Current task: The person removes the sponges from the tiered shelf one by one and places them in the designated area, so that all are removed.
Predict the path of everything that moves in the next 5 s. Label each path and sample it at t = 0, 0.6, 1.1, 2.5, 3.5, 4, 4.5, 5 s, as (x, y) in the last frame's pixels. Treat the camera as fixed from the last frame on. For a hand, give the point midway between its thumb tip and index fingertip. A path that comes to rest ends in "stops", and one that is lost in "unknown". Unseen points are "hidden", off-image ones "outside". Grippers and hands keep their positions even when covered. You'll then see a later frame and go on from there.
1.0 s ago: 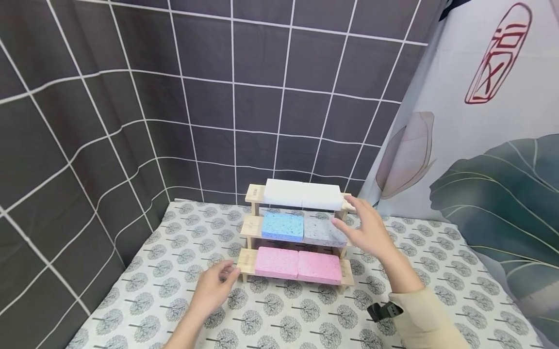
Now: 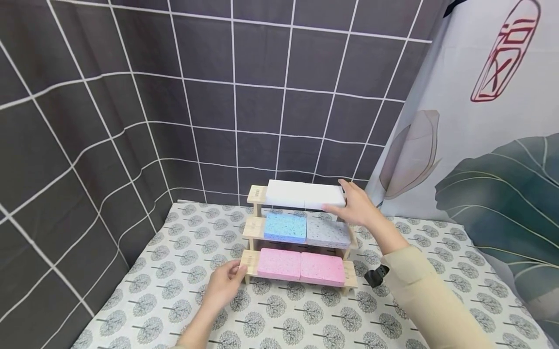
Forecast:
white sponge: (325, 196) (334, 198) (346, 203) (388, 212) (382, 238) (377, 246) (376, 248) (367, 246)
right hand: (337, 192) (346, 196) (359, 201) (401, 212) (391, 239) (385, 248) (386, 247) (382, 219)

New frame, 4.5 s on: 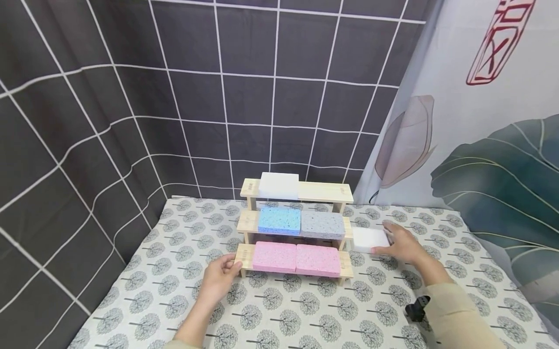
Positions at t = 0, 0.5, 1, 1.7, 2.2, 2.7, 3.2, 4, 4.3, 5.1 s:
white sponge: (279, 185) (279, 185) (279, 185) (279, 185) (279, 185) (279, 185) (279, 185) (295, 185) (303, 186) (325, 190)
right hand: (382, 237) (377, 209) (361, 192) (333, 182) (315, 183) (302, 182) (294, 183) (309, 183) (319, 184) (341, 187)

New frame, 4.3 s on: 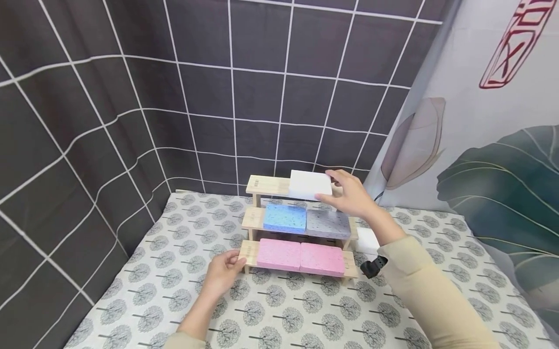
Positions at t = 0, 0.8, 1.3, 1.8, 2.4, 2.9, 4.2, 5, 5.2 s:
white sponge: (310, 185) (334, 191) (354, 193) (374, 195) (391, 201) (401, 211) (427, 240) (436, 240) (436, 240)
right hand: (326, 184) (349, 187) (369, 190) (388, 194) (402, 201) (412, 213) (434, 244) (425, 230) (413, 225)

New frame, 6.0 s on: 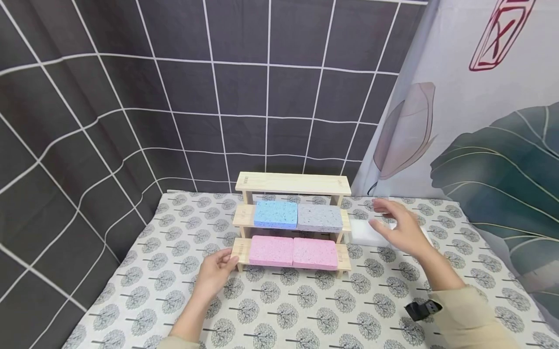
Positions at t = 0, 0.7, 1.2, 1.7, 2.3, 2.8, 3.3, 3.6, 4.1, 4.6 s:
gray speckled sponge: (320, 218) (320, 218) (320, 218) (322, 219) (345, 220) (363, 226) (378, 231) (381, 237) (378, 251) (377, 258)
right hand: (377, 212) (350, 214) (336, 215) (336, 218) (361, 221) (380, 227) (395, 235) (398, 241) (392, 251) (390, 260)

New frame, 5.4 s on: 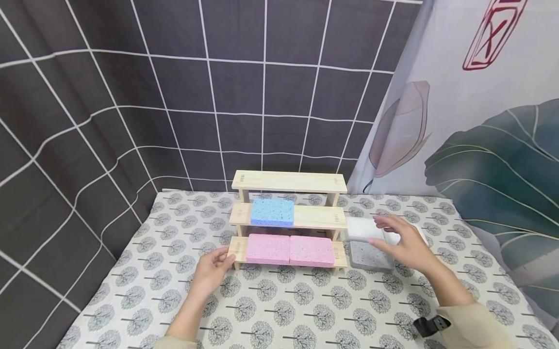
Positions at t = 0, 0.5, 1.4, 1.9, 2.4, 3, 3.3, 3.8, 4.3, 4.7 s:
blue speckled sponge: (273, 212) (273, 212) (273, 212) (273, 212) (272, 212) (280, 215) (286, 215) (303, 217) (328, 218) (348, 222)
right hand: (376, 230) (353, 216) (303, 217) (289, 216) (281, 214) (291, 217) (298, 216) (317, 218) (342, 219) (363, 222)

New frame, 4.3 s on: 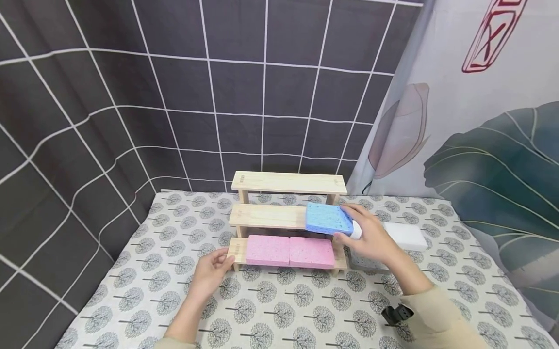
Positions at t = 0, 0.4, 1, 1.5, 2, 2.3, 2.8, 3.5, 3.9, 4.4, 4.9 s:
blue speckled sponge: (328, 219) (348, 223) (375, 227) (395, 240) (416, 252) (421, 259) (418, 264) stops
right hand: (342, 220) (363, 223) (389, 231) (410, 243) (429, 254) (433, 260) (432, 263) (398, 243) (378, 241) (356, 244) (334, 253)

